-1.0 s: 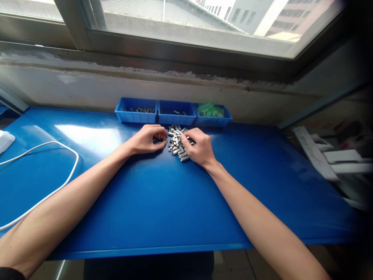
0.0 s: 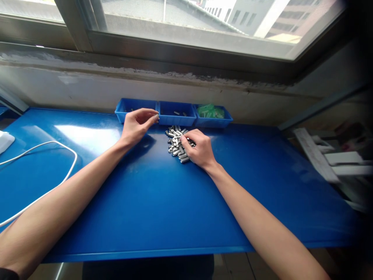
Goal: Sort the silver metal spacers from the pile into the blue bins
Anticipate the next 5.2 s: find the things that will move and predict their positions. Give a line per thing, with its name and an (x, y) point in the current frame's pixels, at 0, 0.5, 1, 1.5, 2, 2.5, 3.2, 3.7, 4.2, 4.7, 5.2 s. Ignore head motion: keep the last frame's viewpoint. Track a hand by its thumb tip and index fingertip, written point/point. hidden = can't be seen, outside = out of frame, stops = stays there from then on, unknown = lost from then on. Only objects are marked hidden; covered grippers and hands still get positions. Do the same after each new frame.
small silver metal spacer: hidden hidden hidden hidden (164, 136) (151, 109) hidden hidden hidden hidden hidden
small silver metal spacer: hidden hidden hidden hidden hidden hidden hidden hidden (167, 141) (159, 126) (150, 109)
left hand: (161, 118)/(158, 115) (166, 132)/(166, 129) (167, 142)/(171, 137) (167, 142)/(169, 140) (167, 139)/(166, 137) (155, 112)/(151, 106) (159, 115)/(158, 113) (171, 147)/(173, 144) (169, 144)/(171, 143) (171, 137)/(167, 134) (153, 106)/(150, 112)

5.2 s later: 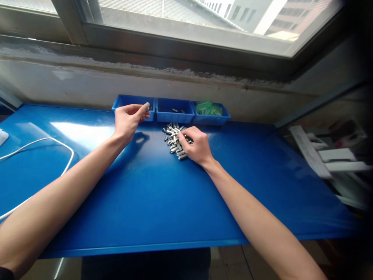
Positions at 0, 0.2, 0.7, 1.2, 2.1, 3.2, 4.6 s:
left hand: (150, 102)/(148, 109) (147, 100)/(143, 101) (168, 144)/(171, 138) (167, 137)/(169, 132) (169, 130)/(169, 128) (170, 133)/(169, 131) (164, 138)/(168, 136)

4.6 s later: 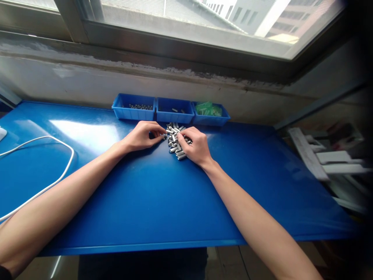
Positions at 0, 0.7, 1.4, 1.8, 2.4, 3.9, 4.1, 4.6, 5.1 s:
small silver metal spacer: (164, 137) (164, 137) (153, 110) hidden hidden hidden hidden hidden hidden
left hand: (164, 137)/(168, 135) (165, 139)/(166, 139) (155, 110)/(152, 108) (159, 116)/(161, 113) (165, 135)/(169, 136) (163, 127)/(165, 125) (166, 140)/(168, 137) (164, 137)/(165, 136) (167, 134)/(165, 131)

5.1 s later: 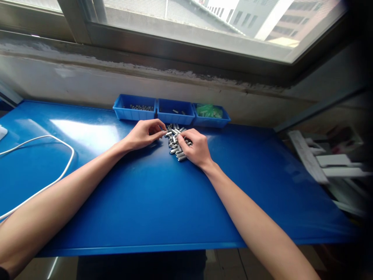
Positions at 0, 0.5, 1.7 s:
small silver metal spacer: (165, 130) (149, 106) hidden
left hand: (168, 135)/(165, 132) (155, 108)/(150, 99) (165, 133)/(164, 132)

